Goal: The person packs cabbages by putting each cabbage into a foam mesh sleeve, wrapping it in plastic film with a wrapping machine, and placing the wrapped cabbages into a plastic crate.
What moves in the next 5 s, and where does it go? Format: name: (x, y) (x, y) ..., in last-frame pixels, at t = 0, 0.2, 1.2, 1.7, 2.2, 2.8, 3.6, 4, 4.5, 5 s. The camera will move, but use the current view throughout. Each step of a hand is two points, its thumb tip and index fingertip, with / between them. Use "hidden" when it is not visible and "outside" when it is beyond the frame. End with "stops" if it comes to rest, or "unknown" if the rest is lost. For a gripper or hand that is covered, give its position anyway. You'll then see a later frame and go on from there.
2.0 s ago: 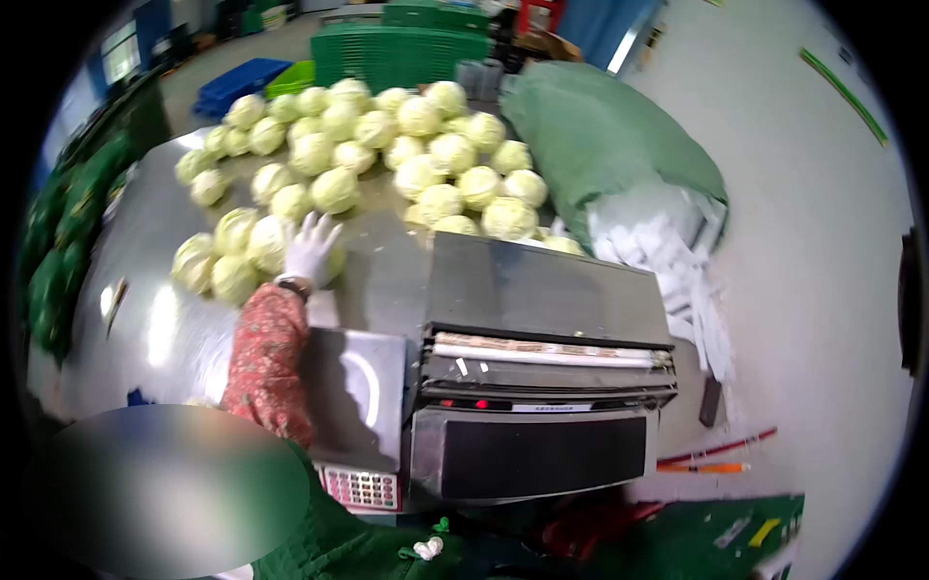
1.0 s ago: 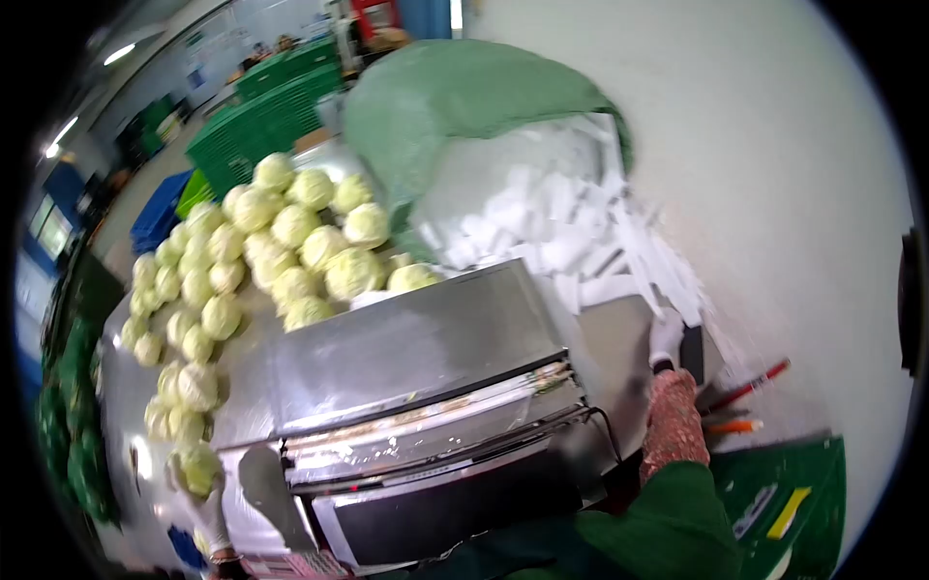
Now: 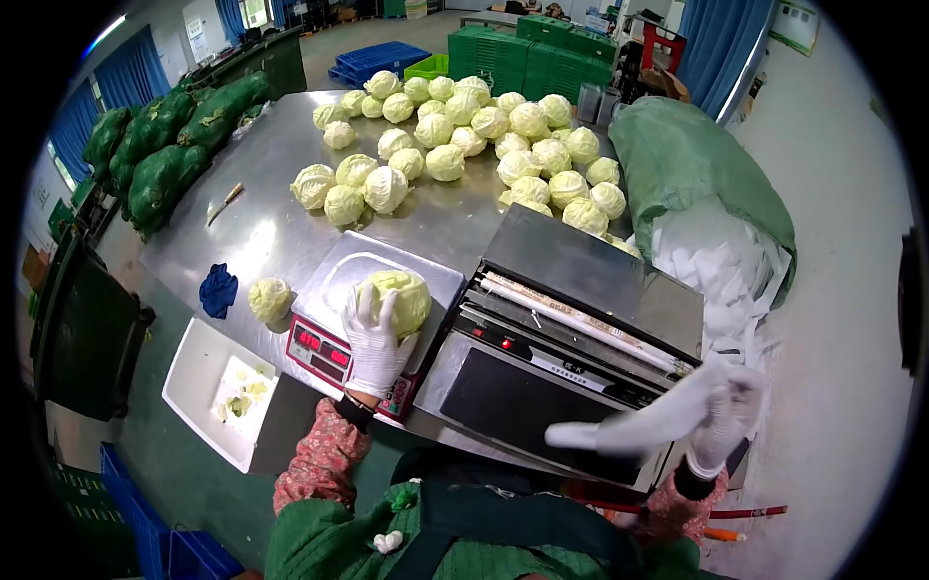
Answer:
pale green cabbage: (395, 303) (393, 303) (393, 303) (399, 306) (417, 401) (620, 278) (632, 271) (632, 271) (633, 268) (576, 413)
white foam mesh sleeve: (653, 418) (523, 428) (432, 421) (380, 291) (417, 390) (606, 266) (620, 258) (620, 258) (630, 263) (575, 408)
clear plastic film sheet: hidden hidden hidden hidden hidden hidden (593, 315) (611, 308) (627, 283) (578, 393)
left hand: (410, 335)/(396, 292) (492, 408)/(489, 344) (397, 422)/(415, 417) (346, 295)/(359, 298) (404, 386)/(443, 363) (610, 250)/(594, 246) (500, 275)/(520, 272) (514, 248)/(522, 252) (594, 257)/(618, 219) (547, 428)/(558, 389)
right hand: (712, 387)/(727, 379) (539, 411)/(538, 398) (468, 351)/(449, 369) (411, 258)/(420, 262) (447, 326)/(427, 330) (636, 280)/(660, 259) (676, 360)/(662, 338) (692, 357)/(690, 350) (647, 308)/(669, 257) (610, 413)/(580, 418)

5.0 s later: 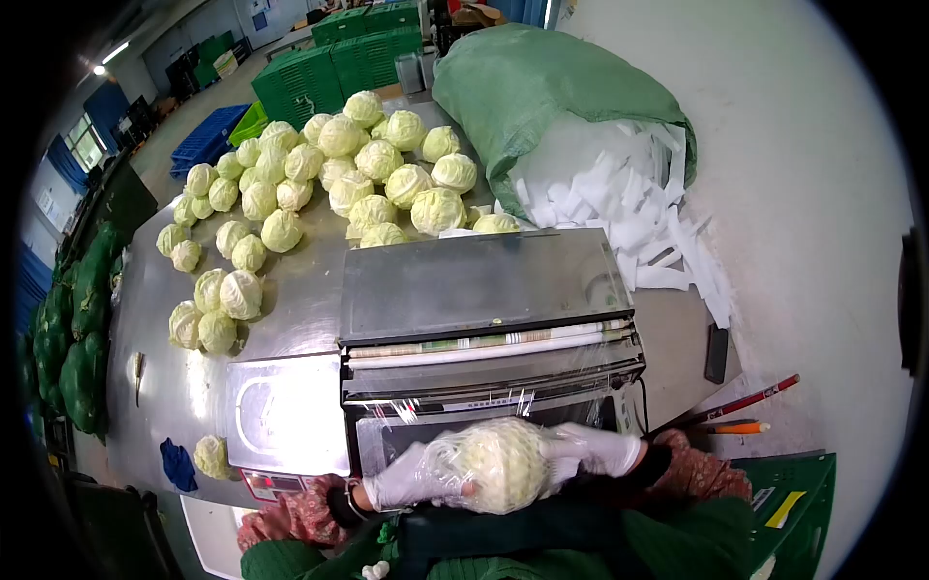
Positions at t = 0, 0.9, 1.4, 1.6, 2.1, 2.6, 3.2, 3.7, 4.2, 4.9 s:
pale green cabbage: (502, 464) (445, 472) (460, 525) (413, 562) outside outside outside hidden hidden hidden
pale green cabbage: (241, 293) (241, 293) (241, 293) (241, 293) (241, 293) (241, 293) (241, 293) (241, 293) (254, 286) (271, 277)
white foam mesh sleeve: (496, 464) (447, 472) (459, 527) (409, 565) outside outside outside hidden hidden hidden
clear plastic film sheet: (496, 439) (466, 465) (461, 517) (418, 552) outside outside outside hidden hidden hidden
left hand: (476, 499)/(477, 438) (347, 510)/(359, 517) (406, 498)/(421, 503) (406, 521)/(415, 526) (361, 488)/(360, 460) outside/(589, 559) (595, 552)/(600, 542) unknown
right hand: (538, 451)/(516, 454) (576, 396)/(567, 400) (430, 440)/(436, 438) (409, 493)/(408, 485) (431, 572)/(423, 563) outside/(630, 573) (806, 567)/(808, 558) unknown

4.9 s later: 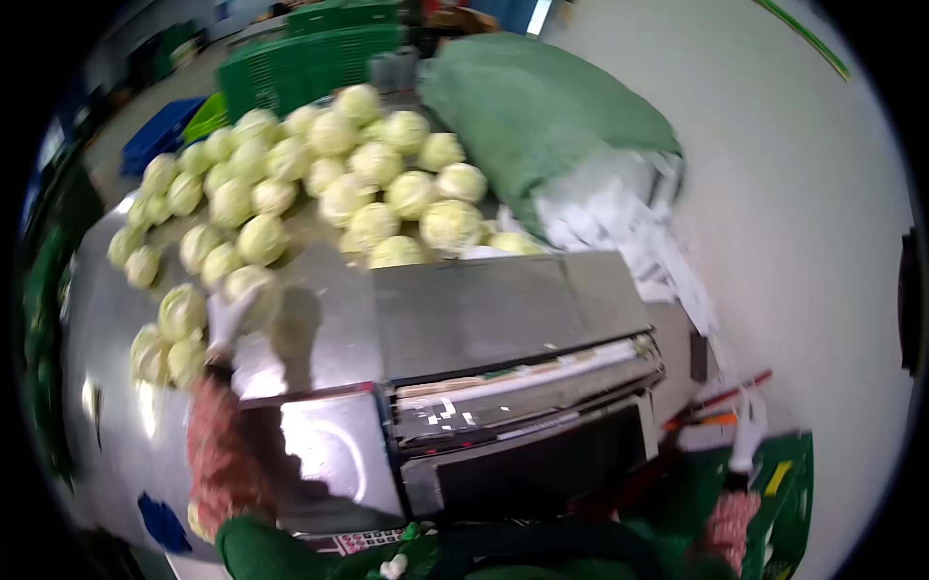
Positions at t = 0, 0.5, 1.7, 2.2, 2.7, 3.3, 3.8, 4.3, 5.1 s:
pale green cabbage: (251, 296) (267, 481) (295, 465) (294, 467) (294, 467) (294, 467) (294, 467) (310, 477) (487, 493)
white foam mesh sleeve: hidden hidden (728, 290) (650, 479) (566, 519) (444, 549) (374, 529) (298, 451) (479, 485)
left hand: (256, 288)/(231, 270) (337, 522)/(295, 456) (436, 478)/(435, 450) (641, 490)/(637, 466) (522, 513)/(517, 495) (411, 577)/(411, 556) (336, 569)/(343, 569) (249, 490)/(260, 473) (433, 500)/(468, 468)
right hand: (746, 397)/(745, 391) (667, 305)/(662, 302) (746, 282)/(742, 271) (662, 499)/(674, 485) (536, 490)/(528, 495) (480, 540)/(466, 534) (396, 517)/(401, 500) (295, 430)/(287, 425) (584, 509)/(584, 439)

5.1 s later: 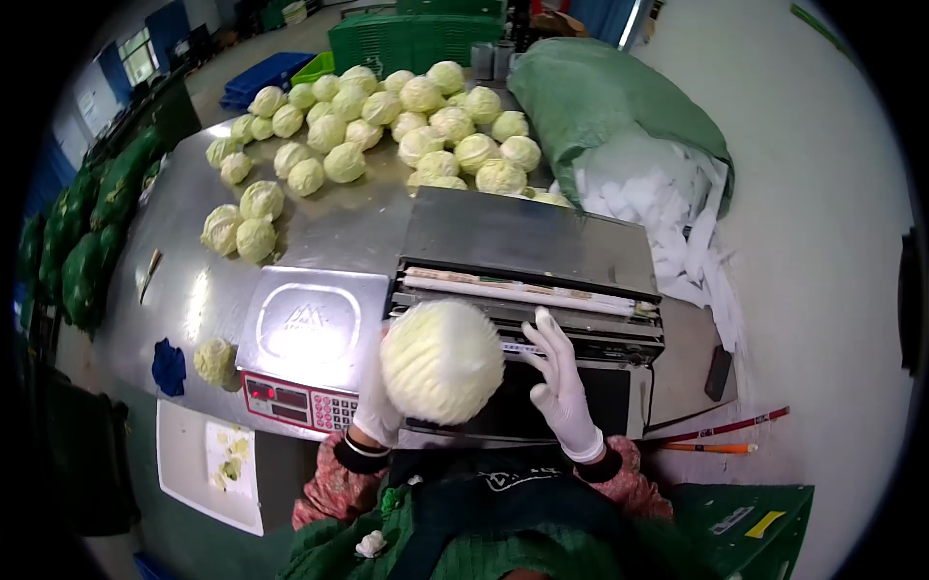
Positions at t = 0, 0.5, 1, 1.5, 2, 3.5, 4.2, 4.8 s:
pale green cabbage: (441, 361) (542, 239) (532, 238) (532, 238) (525, 232) (477, 427) (469, 476) (486, 523)
white foam mesh sleeve: (441, 361) (527, 241) (513, 240) (513, 240) (518, 232) (476, 427) (468, 476) (486, 523)
clear plastic film sheet: hidden hidden (522, 285) (531, 278) (530, 240) (505, 414) (471, 471) (486, 524)
left hand: (389, 332)/(430, 322) (521, 202)/(520, 217) (401, 269)/(418, 256) (406, 251)/(420, 256) (471, 233)/(500, 192) (348, 445)/(356, 458) (445, 424)/(460, 427) (425, 412)/(429, 384)
right hand: (515, 391)/(538, 327) (576, 230)/(573, 229) (630, 301)/(615, 283) (642, 295)/(636, 288) (582, 253)/(583, 202) (614, 360)/(609, 368) (451, 431)/(447, 424) (452, 476)/(434, 472)

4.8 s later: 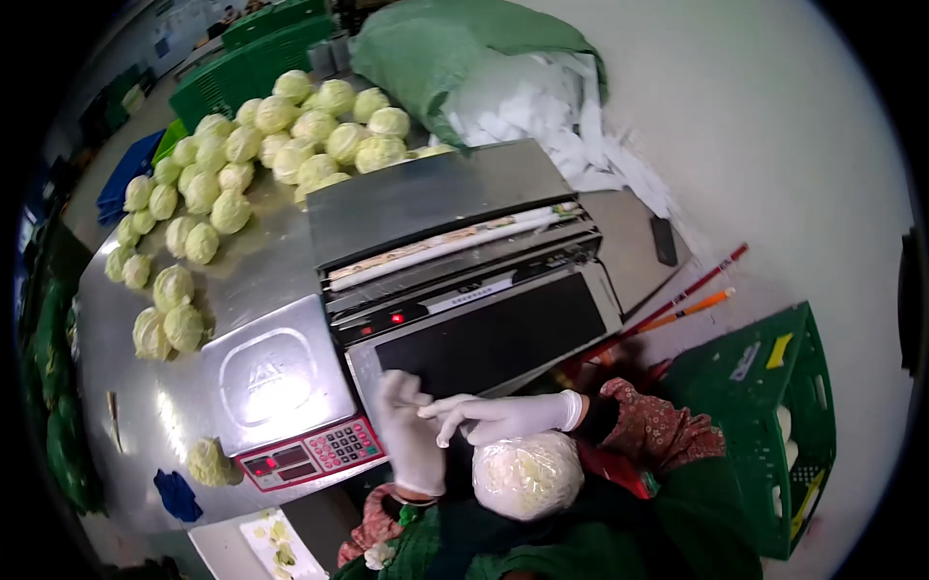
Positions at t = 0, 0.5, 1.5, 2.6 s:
pale green cabbage: (527, 473) (599, 471) (788, 478) (813, 474)
white foam mesh sleeve: (527, 473) (596, 471) (789, 478) (815, 474)
clear plastic film sheet: (527, 473) (614, 474) (791, 478) (819, 472)
left hand: (412, 400)/(402, 371) (597, 470)/(596, 436) (692, 423)/(690, 425) (804, 358)/(799, 342)
right hand: (470, 445)/(451, 450) (651, 467)/(623, 438) (803, 465)/(802, 475) (822, 494)/(816, 497)

